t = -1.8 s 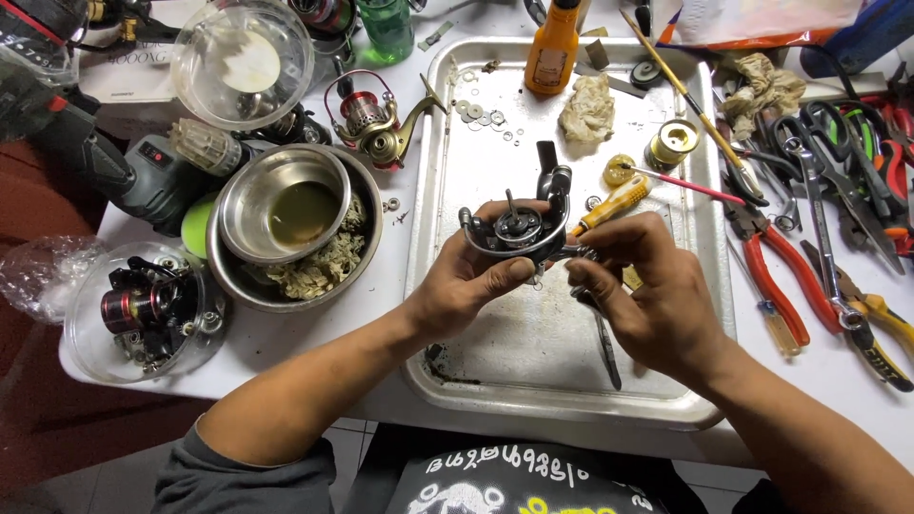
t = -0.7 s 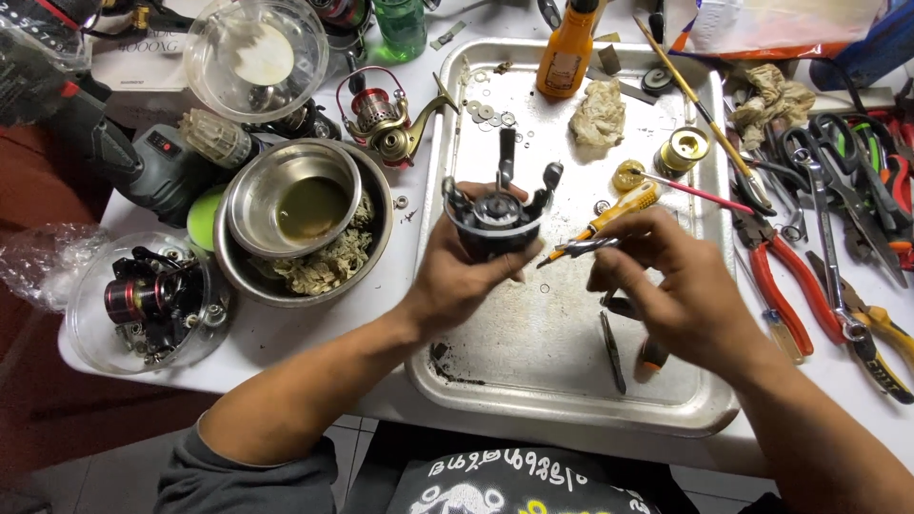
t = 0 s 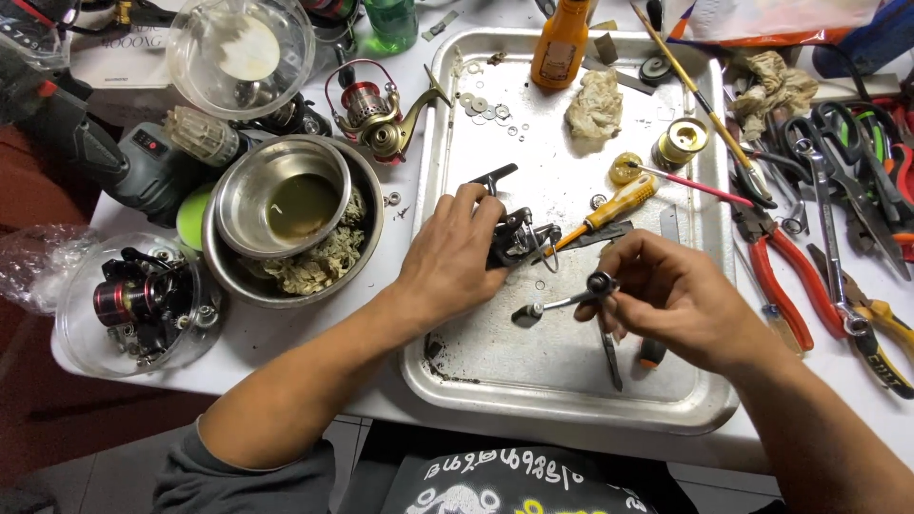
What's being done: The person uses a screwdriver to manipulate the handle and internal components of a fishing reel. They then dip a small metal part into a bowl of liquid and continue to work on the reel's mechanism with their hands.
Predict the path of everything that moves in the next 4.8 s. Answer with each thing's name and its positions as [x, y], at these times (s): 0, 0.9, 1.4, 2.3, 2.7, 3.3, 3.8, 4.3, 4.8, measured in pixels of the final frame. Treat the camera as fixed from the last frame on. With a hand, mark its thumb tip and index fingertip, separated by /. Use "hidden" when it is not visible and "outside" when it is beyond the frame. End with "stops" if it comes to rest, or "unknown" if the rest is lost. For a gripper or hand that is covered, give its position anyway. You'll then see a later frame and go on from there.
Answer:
metal reel crank handle: [567, 301] [579, 301] [573, 274] [571, 280] [581, 275] [592, 280] [578, 287] [566, 279] [383, 98]
left hand: [498, 269]/[494, 220] [563, 312]/[560, 304] [550, 279]/[565, 269] [552, 277]/[560, 293] [556, 272]/[565, 285] [566, 283]/[575, 287] [552, 288]/[569, 295] [542, 280]/[556, 280] [354, 148]/[381, 141]
right hand: [602, 303]/[605, 287] [624, 297]/[597, 263] [598, 283]/[595, 310] [604, 257]/[607, 297] [614, 256]/[614, 290] [623, 275]/[615, 290] [622, 268]/[610, 307] [609, 260]/[612, 303] [522, 204]/[526, 195]

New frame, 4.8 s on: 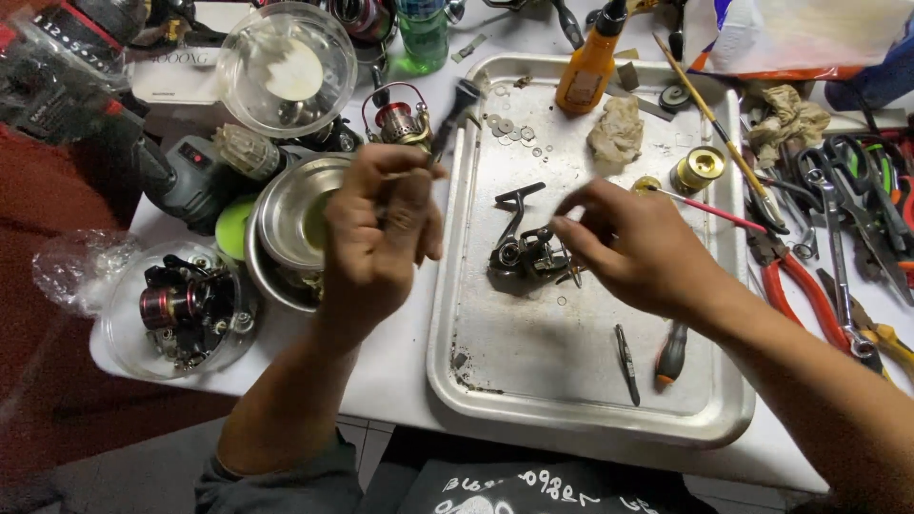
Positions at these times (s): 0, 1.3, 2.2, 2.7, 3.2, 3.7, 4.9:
metal reel crank handle: [446, 131] [239, 89] [576, 332] [591, 349] [595, 349] [598, 340] [587, 373]
small steel bowl of liquid: [301, 211] [344, 213] [595, 351] stops
left hand: [417, 177]/[439, 169] [250, 157]/[262, 146] [556, 342]/[547, 320] [581, 352]/[566, 338] [584, 352]/[564, 341] [577, 335]/[579, 308] [579, 362]/[563, 359]
right hand: [556, 225]/[559, 215] [358, 184]/[376, 189] [654, 330]/[665, 344] [638, 331]/[654, 326] [622, 376]/[631, 346] [626, 358]/[635, 336] [674, 333]/[693, 317]

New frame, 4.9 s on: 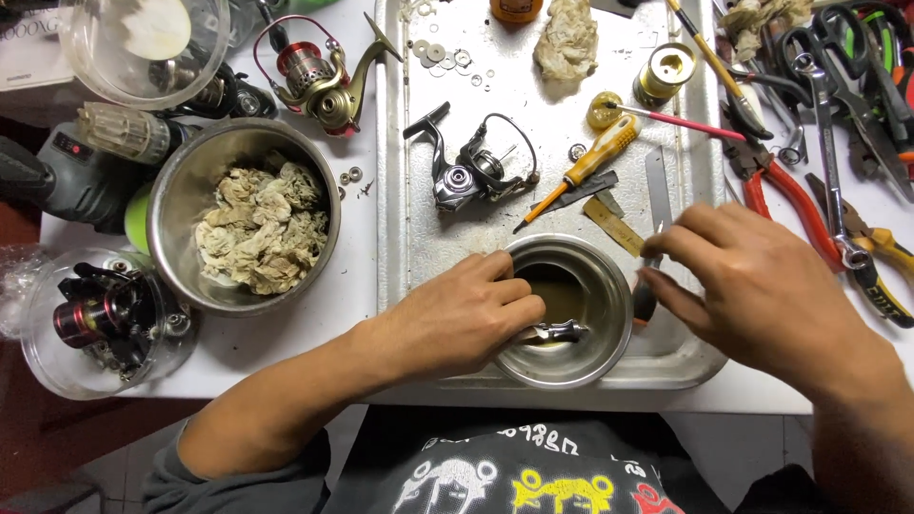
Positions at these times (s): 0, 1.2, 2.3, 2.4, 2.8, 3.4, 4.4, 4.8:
metal reel crank handle: [546, 333] [551, 335] [536, 303] [535, 313] [527, 283] [519, 331] [554, 267] [547, 266]
left hand: [535, 322]/[518, 320] [533, 329]/[512, 316] [525, 308]/[517, 304] [523, 320]/[512, 311] [516, 291]/[507, 295] [509, 327]/[512, 329] [534, 285]/[550, 270] [534, 277]/[541, 273]
right hand: [638, 275]/[658, 254] [568, 359]/[577, 312] [561, 316]/[552, 287] [559, 319]/[548, 293] [553, 294]/[551, 268] [544, 333]/[538, 314] [586, 259]/[572, 285] [569, 264]/[574, 279]

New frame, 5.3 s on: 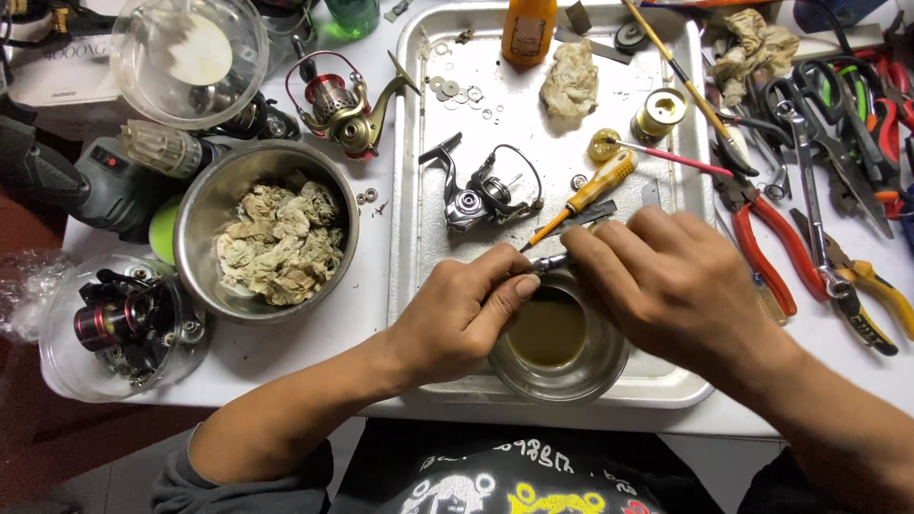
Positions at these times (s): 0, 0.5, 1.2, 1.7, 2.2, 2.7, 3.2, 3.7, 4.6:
left hand: [531, 284]/[529, 289] [526, 282]/[521, 283] [526, 296]/[519, 294] [535, 298]/[521, 305] [529, 279]/[516, 303] [525, 276]/[505, 299] [529, 291]/[514, 311] [527, 288]/[519, 301] [534, 288]/[529, 297]
right hand: [566, 255]/[572, 233] [556, 271]/[555, 251] [571, 259]/[549, 237] [570, 266]/[540, 236] [550, 303]/[551, 270] [539, 287]/[562, 264] [567, 285]/[575, 265] [567, 275]/[556, 257] [569, 288]/[573, 305]

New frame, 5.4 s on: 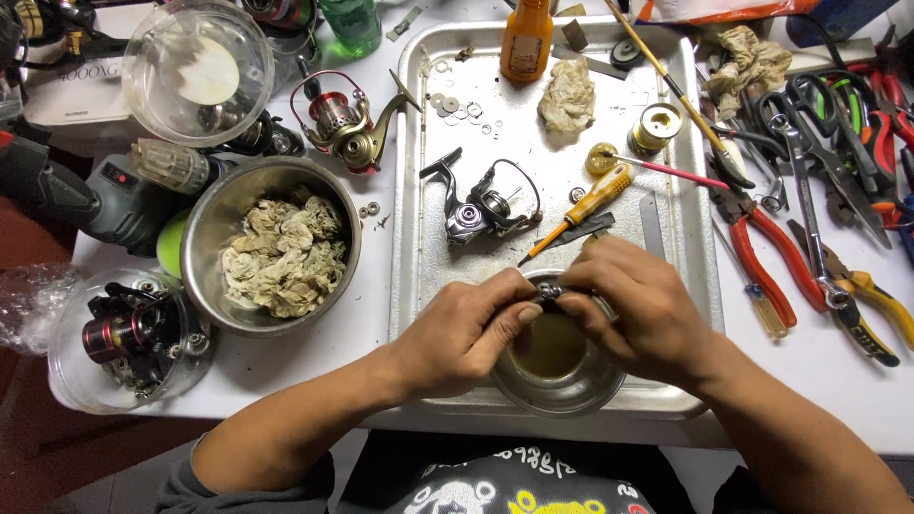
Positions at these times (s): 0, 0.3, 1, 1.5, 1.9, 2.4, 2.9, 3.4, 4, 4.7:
metal reel crank handle: [547, 290] [549, 294] [556, 306] [556, 309] [554, 320] [554, 317] [554, 305] stops
left hand: [537, 305]/[541, 310] [538, 311]/[542, 316] [539, 320]/[549, 316] [534, 317]/[555, 307] [533, 321]/[559, 307] [528, 317]/[554, 306] [528, 316]/[546, 311] stops
right hand: [565, 294]/[558, 290] [571, 289]/[560, 288] [590, 294]/[583, 326] [574, 312]/[569, 307] [586, 305]/[576, 332] [586, 302]/[579, 334] [568, 308]/[562, 303] [584, 302]/[571, 335] [575, 312]/[567, 306] [579, 298]/[579, 324]

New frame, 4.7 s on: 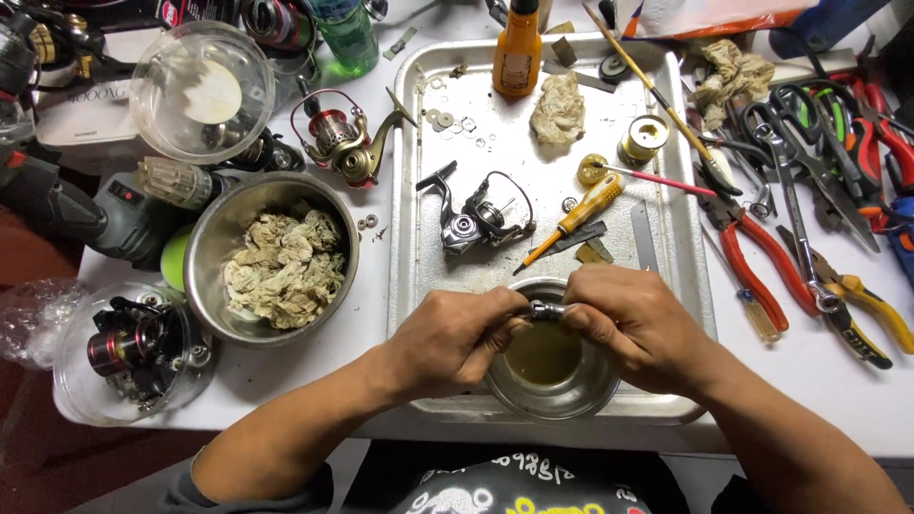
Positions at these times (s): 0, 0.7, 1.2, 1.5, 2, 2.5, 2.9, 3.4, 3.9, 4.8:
left hand: [521, 321]/[533, 317] [524, 320]/[531, 317] [513, 325]/[524, 296] [519, 326]/[529, 311] [520, 325]/[529, 313] [524, 317]/[543, 309] [523, 326]/[542, 315] [526, 327]/[544, 314] [520, 325]/[537, 312] [526, 317]/[527, 312]
right hand: [569, 303]/[571, 330] [566, 301]/[566, 320] [564, 302]/[563, 304] [566, 300]/[569, 319] [565, 305]/[564, 306] [566, 326]/[559, 311] [566, 319]/[555, 320] [575, 304]/[568, 323] [562, 319]/[561, 311] [563, 301]/[560, 306]

